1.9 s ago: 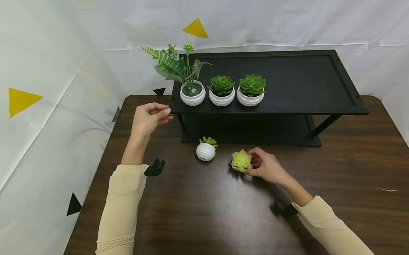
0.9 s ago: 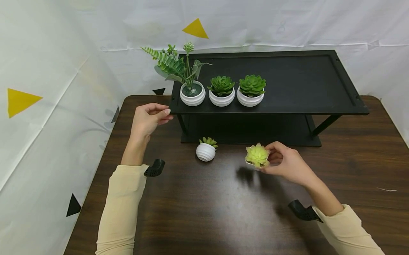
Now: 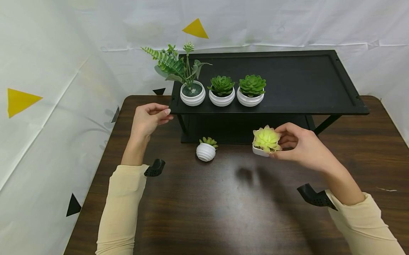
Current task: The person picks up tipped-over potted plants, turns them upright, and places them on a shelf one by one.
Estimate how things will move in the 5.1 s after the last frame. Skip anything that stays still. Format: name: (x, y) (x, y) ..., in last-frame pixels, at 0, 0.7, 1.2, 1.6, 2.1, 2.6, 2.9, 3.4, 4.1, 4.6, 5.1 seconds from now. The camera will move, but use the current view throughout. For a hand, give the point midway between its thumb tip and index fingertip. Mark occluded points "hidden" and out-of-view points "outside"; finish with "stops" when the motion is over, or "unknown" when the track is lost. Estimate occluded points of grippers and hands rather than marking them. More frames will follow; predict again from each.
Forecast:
yellow-green succulent in square white pot: (266, 141) (272, 130) (277, 118) (281, 107) (281, 98) (280, 93) (280, 92) (279, 91) stops
right hand: (270, 145) (276, 133) (281, 123) (285, 111) (285, 102) (283, 97) (284, 95) (284, 91) stops

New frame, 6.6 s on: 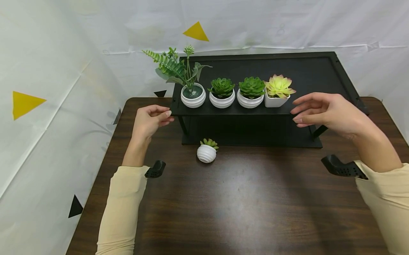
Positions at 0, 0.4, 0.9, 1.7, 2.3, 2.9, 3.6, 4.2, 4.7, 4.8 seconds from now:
right hand: (293, 112) (286, 121) (271, 132) (243, 146) (230, 154) (222, 155) (215, 154) (211, 152) stops

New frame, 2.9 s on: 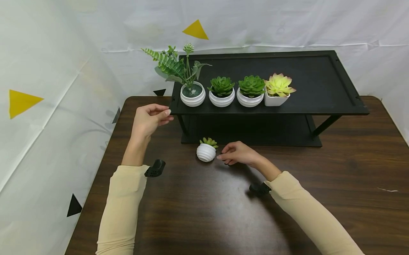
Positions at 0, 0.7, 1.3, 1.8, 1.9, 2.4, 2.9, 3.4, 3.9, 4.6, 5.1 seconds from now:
reddish succulent in round white pot: (206, 150) (206, 150) (205, 150) (203, 152) (203, 152) (201, 151) (201, 154) (203, 157) (206, 158) (212, 162) (211, 162)
right hand: (221, 154) (214, 153) (211, 151) (209, 151) (208, 150) (205, 148) (205, 151) (206, 154) (210, 157) (216, 161) (215, 162)

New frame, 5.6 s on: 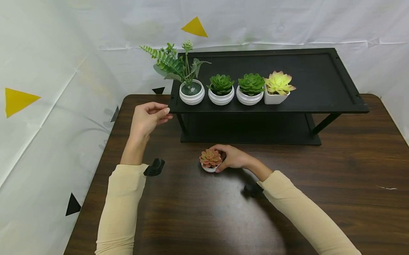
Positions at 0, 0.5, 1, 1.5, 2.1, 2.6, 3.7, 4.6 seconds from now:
reddish succulent in round white pot: (210, 160) (210, 160) (210, 160) (214, 162) (220, 160) (230, 159) (256, 147) (287, 123)
right hand: (213, 160) (213, 161) (213, 161) (217, 162) (222, 161) (231, 160) (255, 151) (286, 128)

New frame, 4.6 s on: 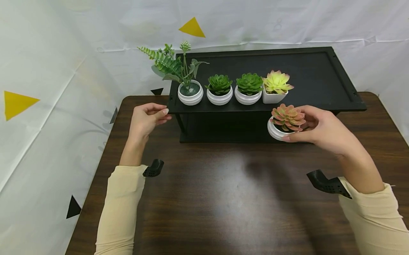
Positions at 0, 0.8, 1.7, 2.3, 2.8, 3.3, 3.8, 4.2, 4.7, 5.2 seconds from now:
reddish succulent in round white pot: (285, 123) (309, 100) (309, 88) (306, 85) stops
right hand: (284, 127) (308, 108) (307, 97) (303, 92) (301, 93) (307, 92) (316, 96) (321, 102) (320, 111) (319, 111)

